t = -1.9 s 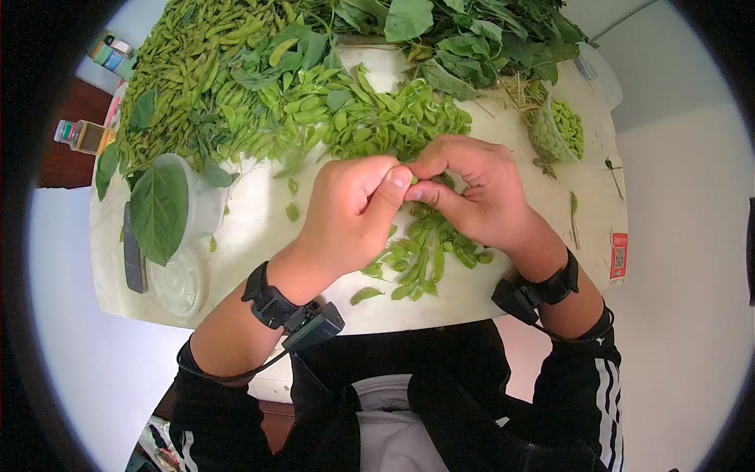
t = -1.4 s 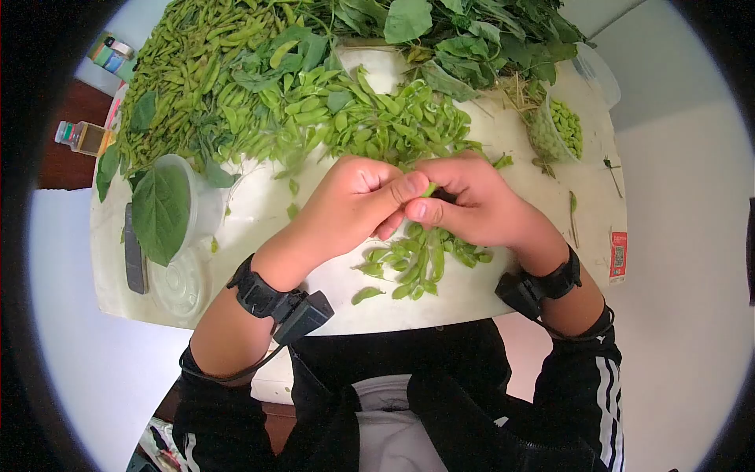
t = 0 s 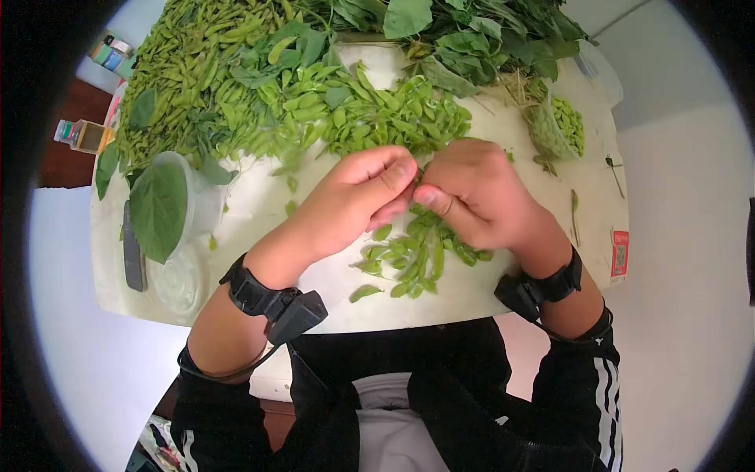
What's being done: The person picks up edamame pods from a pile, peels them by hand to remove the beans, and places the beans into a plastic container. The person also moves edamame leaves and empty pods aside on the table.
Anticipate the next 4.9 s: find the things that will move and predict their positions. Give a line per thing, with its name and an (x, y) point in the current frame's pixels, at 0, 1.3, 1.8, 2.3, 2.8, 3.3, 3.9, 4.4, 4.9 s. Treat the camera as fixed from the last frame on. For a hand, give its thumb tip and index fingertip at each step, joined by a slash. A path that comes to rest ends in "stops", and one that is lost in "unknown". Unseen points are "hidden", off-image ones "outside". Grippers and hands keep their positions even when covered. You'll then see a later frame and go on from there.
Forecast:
green edamame pod: (419, 177) (416, 162) (417, 177) hidden hidden hidden hidden hidden hidden
pale green edamame bean: hidden hidden hidden (392, 163) (427, 170) hidden hidden hidden hidden
left hand: (416, 163)/(411, 200) (422, 171)/(405, 180) (419, 180)/(398, 207) (396, 167)/(391, 191) (417, 166)/(409, 206) (372, 152)/(379, 108) (396, 168)/(387, 161) (383, 185)/(378, 181) (375, 172)/(390, 153)
right hand: (422, 198)/(432, 194) (430, 174)/(437, 170) (429, 185)/(441, 181) (437, 169)/(444, 168) (415, 183)/(419, 165) (630, 108)/(619, 79) (180, 45)/(176, 9) (194, 27)/(204, 3) outside

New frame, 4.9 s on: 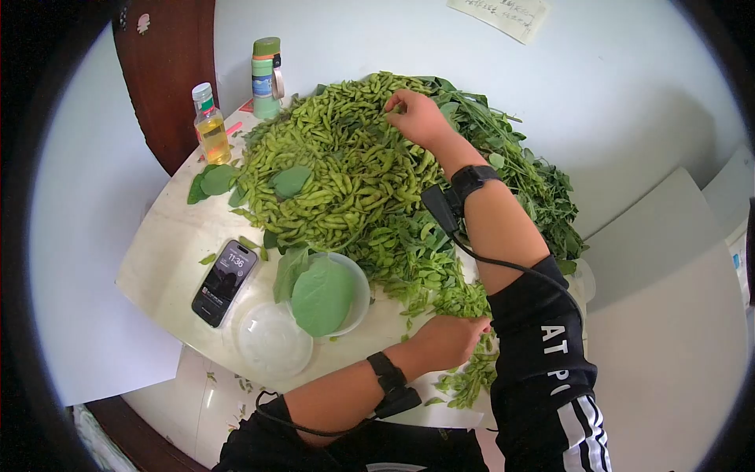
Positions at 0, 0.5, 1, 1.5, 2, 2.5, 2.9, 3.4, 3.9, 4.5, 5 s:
green edamame pod: hidden (449, 197) (493, 323) (487, 309) (487, 325) (485, 335) (492, 329) (491, 320) (479, 323) (481, 330) (478, 319)
left hand: (472, 336)/(480, 328) (481, 311)/(478, 316) (492, 325)/(482, 339) (485, 313)/(471, 322) (487, 331)/(472, 331) (485, 328)/(467, 346) (492, 327)/(478, 346) (485, 326)/(479, 322) (472, 331)/(461, 339) (474, 331)/(469, 346) (471, 328)/(465, 336)
right hand: (391, 120)/(391, 107) (459, 190)/(454, 179) (492, 328)/(493, 314) (497, 316)/(493, 302) (496, 319)/(495, 338) (483, 345)/(498, 342) (490, 338)/(504, 333) (488, 325)/(488, 318) (480, 329)/(476, 328) (487, 326)/(479, 325) (479, 328)/(481, 330)

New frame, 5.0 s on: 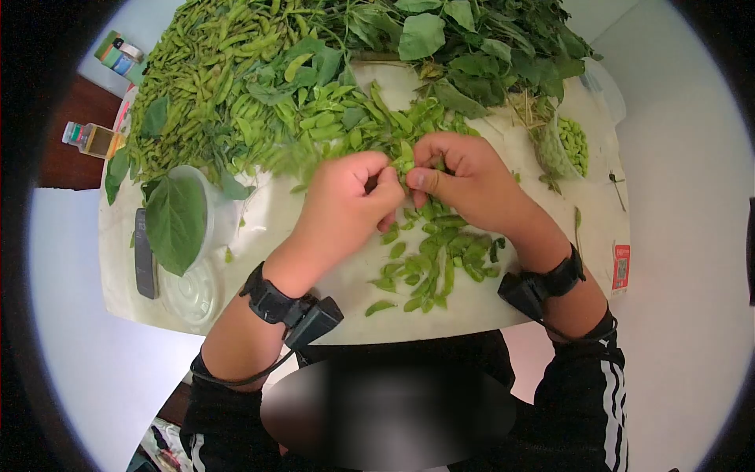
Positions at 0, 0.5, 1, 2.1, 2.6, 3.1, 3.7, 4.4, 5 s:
green edamame pod: hidden hidden hidden hidden (392, 176) (402, 194) (410, 186) (413, 189) (421, 204)
left hand: (395, 183)/(386, 200) (386, 181)/(375, 190) (386, 174)/(366, 188) (403, 170)/(405, 166) (396, 184)/(401, 180) (406, 203)/(411, 198) (410, 192)/(411, 198) (424, 198)/(405, 171) (429, 220)/(406, 200)
right hand: (407, 180)/(415, 182) (408, 177)/(415, 159) (496, 106)/(492, 101) (419, 163)/(424, 146) (406, 194)/(417, 185) (420, 198)/(423, 208) (430, 186)/(430, 175) (536, 116)/(538, 93) (426, 210)/(432, 218)

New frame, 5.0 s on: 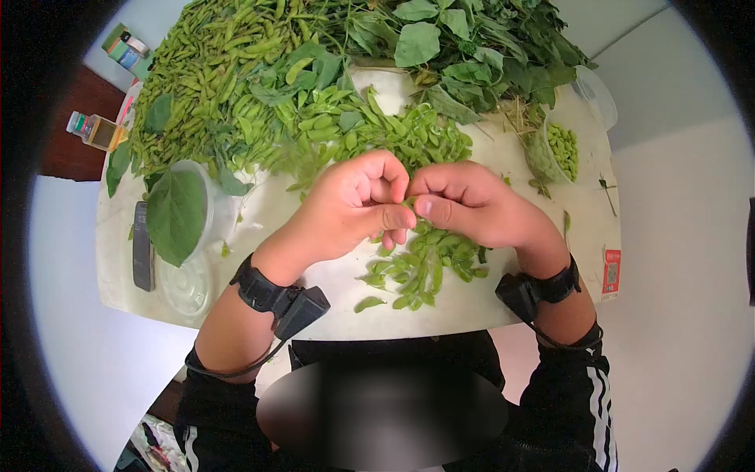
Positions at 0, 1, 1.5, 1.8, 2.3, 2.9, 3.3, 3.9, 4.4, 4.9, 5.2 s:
green edamame pod: (410, 203) (409, 196) (424, 206) (434, 181) hidden hidden hidden hidden hidden hidden hidden
green edamame pod: hidden hidden hidden hidden hidden (503, 142) (411, 158) (410, 174) (399, 180) stops
left hand: (417, 218)/(396, 199) (424, 217)/(388, 205) (414, 212)/(398, 239) (396, 189)/(409, 211) (411, 191)/(414, 217) (416, 187)/(424, 178) (414, 178)/(415, 152) (397, 200)/(408, 159) (387, 183)/(393, 157) (385, 184)/(376, 162) (394, 182)/(392, 150)
right hand: (414, 209)/(421, 217) (415, 202)/(424, 198) (427, 207)/(431, 216) (435, 172)/(445, 185) (427, 193)/(427, 182) (503, 158)/(503, 113) (413, 172)/(410, 144) (415, 170)/(428, 189) (403, 178)/(411, 195) (412, 195)/(417, 185) (416, 188)/(412, 171)

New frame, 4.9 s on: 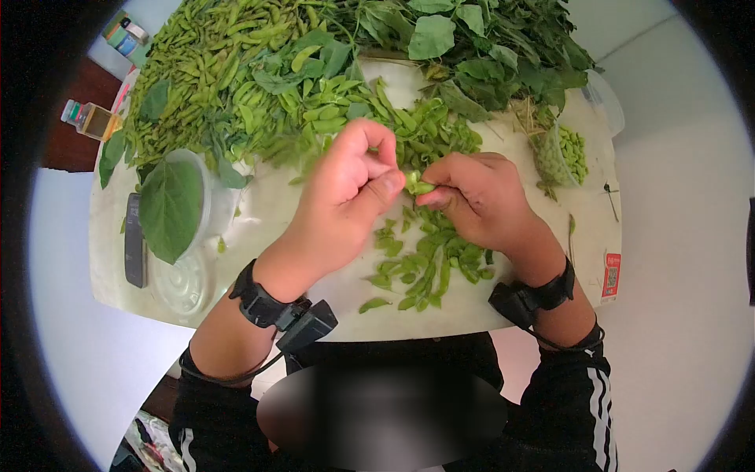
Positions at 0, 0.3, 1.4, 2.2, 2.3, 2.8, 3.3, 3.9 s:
green edamame pod: (416, 184) (414, 181) (410, 188) (415, 203) (417, 206) (424, 180) (417, 182) hidden
left hand: (398, 181)/(390, 157) (409, 179)/(407, 145) (397, 198)/(404, 163) (416, 216)/(418, 183) (413, 215)/(419, 187) (400, 167)/(403, 161) (407, 170)/(401, 191) (391, 159)/(386, 173)
right hand: (425, 194)/(431, 183) (429, 186)/(427, 169) (412, 203)/(414, 186) (415, 207)/(417, 191) (418, 213)/(417, 195) (434, 185)/(431, 157) (427, 181)/(436, 171) (403, 197)/(404, 178)

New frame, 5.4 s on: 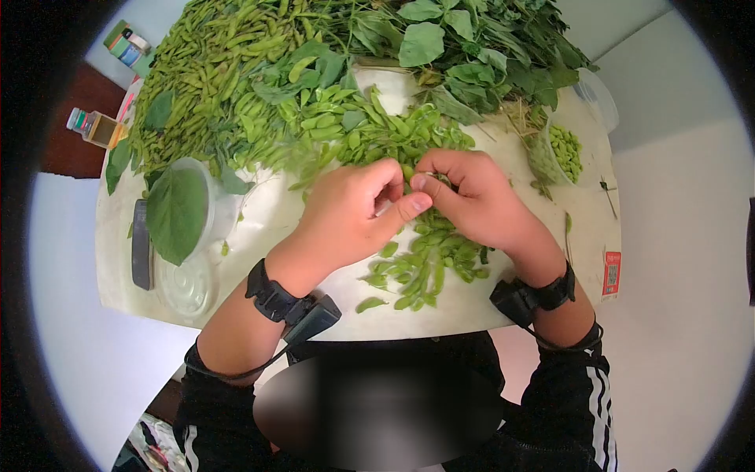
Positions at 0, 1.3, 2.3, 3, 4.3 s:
green edamame pod: (409, 177) (413, 189) (420, 188) (424, 186) hidden
left hand: (427, 202)/(388, 205) (403, 205)/(383, 222) (411, 196)/(401, 198) (431, 212)/(402, 206) (427, 194)/(425, 140)
right hand: (417, 184)/(424, 188) (406, 205)/(425, 217) (422, 203)/(441, 215) (419, 205)/(442, 200) (412, 214)/(407, 194)

